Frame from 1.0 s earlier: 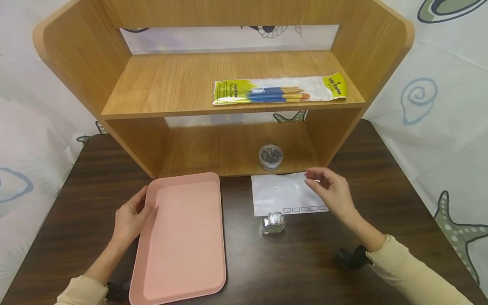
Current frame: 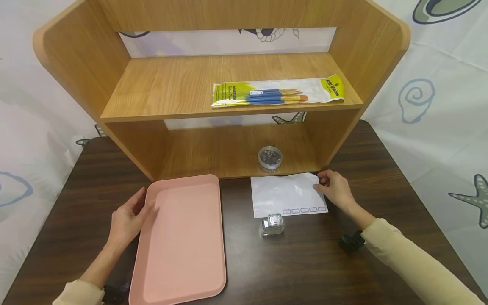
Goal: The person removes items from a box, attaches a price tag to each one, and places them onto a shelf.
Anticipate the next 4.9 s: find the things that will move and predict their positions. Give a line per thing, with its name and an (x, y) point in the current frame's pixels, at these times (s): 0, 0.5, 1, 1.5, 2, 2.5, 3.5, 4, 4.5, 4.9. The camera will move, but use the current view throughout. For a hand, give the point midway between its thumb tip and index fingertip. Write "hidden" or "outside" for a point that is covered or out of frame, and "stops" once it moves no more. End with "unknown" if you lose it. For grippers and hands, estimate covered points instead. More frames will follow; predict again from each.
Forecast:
white label backing sheet: (288, 195) (288, 195) (288, 196) (288, 196) (288, 196) (291, 196) (288, 194) (287, 187) (285, 172) (278, 170)
small blue-bordered price sticker: (287, 212) (287, 212) (287, 212) (287, 212) (287, 212) (291, 213) (287, 213) (284, 206) (277, 190) (270, 188)
left hand: (142, 194) (148, 184) (211, 185) (242, 185) (246, 184) (249, 186) (248, 185) (244, 182) (245, 188) (262, 187)
right hand: (311, 182) (310, 182) (310, 183) (310, 184) (310, 183) (310, 183) (312, 181) (312, 176) (312, 169) (307, 168)

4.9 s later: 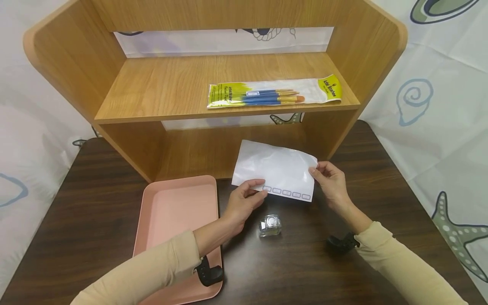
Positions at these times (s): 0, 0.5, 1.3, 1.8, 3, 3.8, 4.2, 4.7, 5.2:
white label backing sheet: (275, 171) (274, 174) (273, 175) (275, 181) (292, 195) stops
small blue-bordered price sticker: (267, 189) (265, 189) (266, 193) hidden (252, 191) (265, 190) (269, 193) (272, 209) (270, 231)
left hand: (259, 188) (258, 187) (257, 191) (259, 201) (243, 191) (255, 189) (260, 192) (261, 209) (259, 232)
right hand: (304, 168) (302, 170) (302, 172) (304, 175) (318, 184) (278, 184) (269, 193) (271, 209) (270, 232)

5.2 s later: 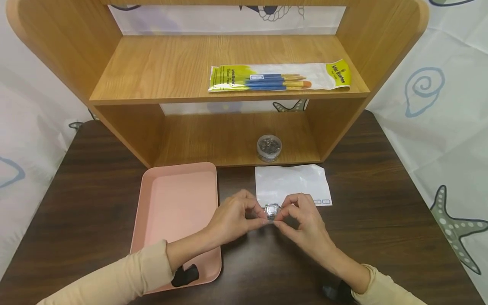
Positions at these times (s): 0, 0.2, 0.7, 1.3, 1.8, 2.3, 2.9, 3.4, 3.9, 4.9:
left hand: (259, 222) (258, 225) (259, 225) (258, 222) (259, 221) (259, 219) (259, 218) (259, 215) (258, 211) (257, 211)
right hand: (270, 222) (269, 225) (270, 224) (270, 218) (270, 217) (271, 215) (272, 212) stops

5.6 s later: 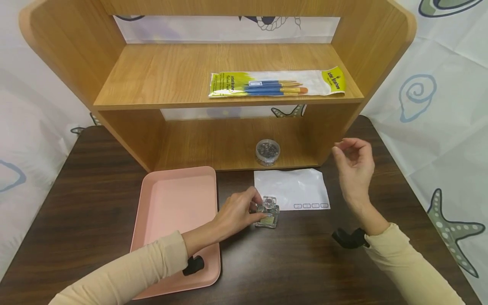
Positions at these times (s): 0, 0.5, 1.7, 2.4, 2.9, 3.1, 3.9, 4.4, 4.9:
small glass perfume bottle: (268, 213) (267, 213) (263, 208) (237, 167) (227, 155) (223, 155) (219, 155) stops
left hand: (257, 210) (259, 209) (253, 205) (227, 166) (216, 152) (213, 151) (208, 152) stops
right hand: (330, 146) (337, 121) stops

